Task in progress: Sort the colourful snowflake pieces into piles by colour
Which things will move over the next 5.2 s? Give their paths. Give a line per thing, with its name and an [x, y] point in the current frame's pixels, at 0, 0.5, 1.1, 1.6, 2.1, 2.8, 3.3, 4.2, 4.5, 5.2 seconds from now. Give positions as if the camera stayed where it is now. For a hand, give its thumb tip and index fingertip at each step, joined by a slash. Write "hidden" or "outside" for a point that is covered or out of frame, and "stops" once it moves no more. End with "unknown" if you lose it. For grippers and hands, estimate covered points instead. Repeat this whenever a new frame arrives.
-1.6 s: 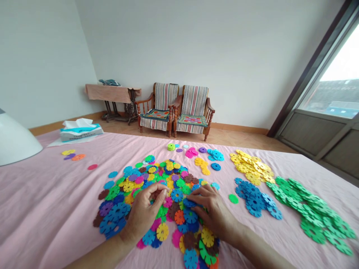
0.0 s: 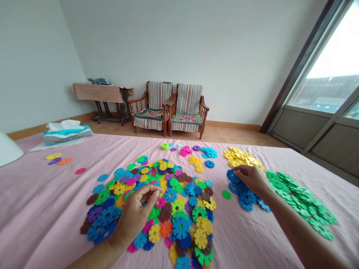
small blue snowflake piece: [209, 164] [209, 164] [209, 164] [209, 164] [206, 163] [221, 177] stops
large blue snowflake piece: [216, 188] [230, 179] [230, 179] [230, 179] hidden hidden hidden hidden hidden hidden

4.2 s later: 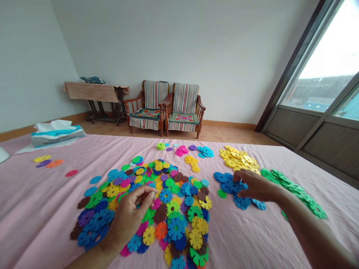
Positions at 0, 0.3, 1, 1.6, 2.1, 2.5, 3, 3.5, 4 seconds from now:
large blue snowflake piece: [176, 228] [176, 228] [176, 228] [176, 228] [176, 228] [176, 228] [176, 228] [174, 227] [212, 174]
right hand: [242, 192]/[235, 184] [235, 181]/[233, 181] [232, 163]/[231, 166] [232, 157]/[229, 157] [217, 178]/[215, 175] [232, 165]/[230, 170] [206, 186]/[201, 186] [172, 243]/[173, 233] [214, 172]/[212, 175]

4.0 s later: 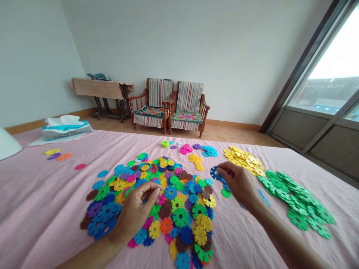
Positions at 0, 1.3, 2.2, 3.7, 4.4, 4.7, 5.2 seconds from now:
large blue snowflake piece: [183, 260] [181, 247] [185, 231] [194, 184] [228, 175] hidden hidden
right hand: [219, 170]/[216, 173] [188, 241]/[179, 232] [178, 227]/[175, 219] [200, 188]/[195, 188] [241, 164]/[237, 163] [207, 180]/[203, 180] [193, 183]/[193, 178]

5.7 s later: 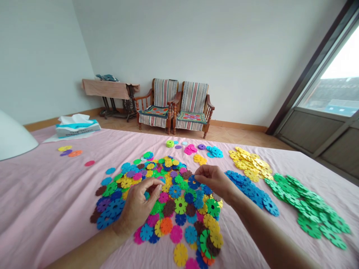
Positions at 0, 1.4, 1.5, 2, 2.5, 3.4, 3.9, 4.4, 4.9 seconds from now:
small blue snowflake piece: [194, 182] [235, 173] [233, 173] [230, 169] [217, 162] [217, 162] [217, 162] [217, 162] hidden
small blue snowflake piece: hidden hidden hidden hidden hidden [237, 176] [235, 168] [218, 161] [218, 162]
right hand: [194, 179]/[196, 180] [234, 176]/[232, 172] [238, 178]/[233, 173] [229, 171]/[228, 169] [229, 161]/[226, 161] [237, 179]/[238, 177] [234, 165]/[236, 166] [221, 159]/[223, 162] [248, 189]/[247, 186]

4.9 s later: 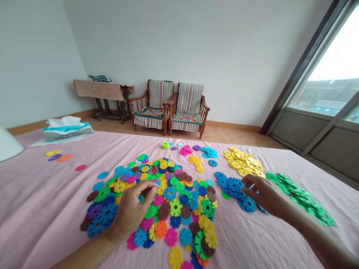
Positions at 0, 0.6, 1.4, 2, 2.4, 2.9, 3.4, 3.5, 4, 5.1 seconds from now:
small green disc: [226, 195] [226, 195] [226, 195] [226, 195] [226, 195] [224, 194] [205, 184] [206, 183] [207, 185] [207, 176]
right hand: [242, 189]/[241, 186] [249, 211]/[240, 202] [248, 196]/[244, 195] [241, 193]/[235, 193] [232, 196]/[227, 195] [228, 198]/[226, 202] [214, 187]/[202, 180] [213, 188]/[200, 182] [212, 190]/[206, 185] [211, 180]/[209, 179]

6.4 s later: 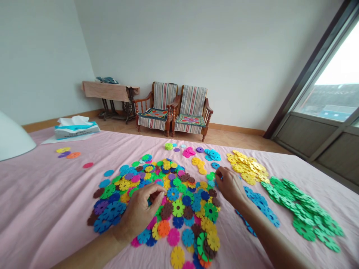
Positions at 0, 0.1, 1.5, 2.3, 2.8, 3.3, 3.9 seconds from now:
small green disc: [211, 176] [210, 176] [213, 171] [174, 162] stops
left hand: [164, 193]/[165, 198] [164, 193]/[165, 198] [178, 178]/[178, 167] [166, 183]/[170, 179] [162, 180]/[168, 181] [164, 181]/[168, 181] [170, 190]/[174, 191]
right hand: [218, 176]/[216, 178] [217, 175]/[215, 178] [215, 172]/[212, 173] [179, 162]/[176, 161] [200, 191]/[196, 193] [200, 201]/[195, 201] [200, 201]/[194, 202]

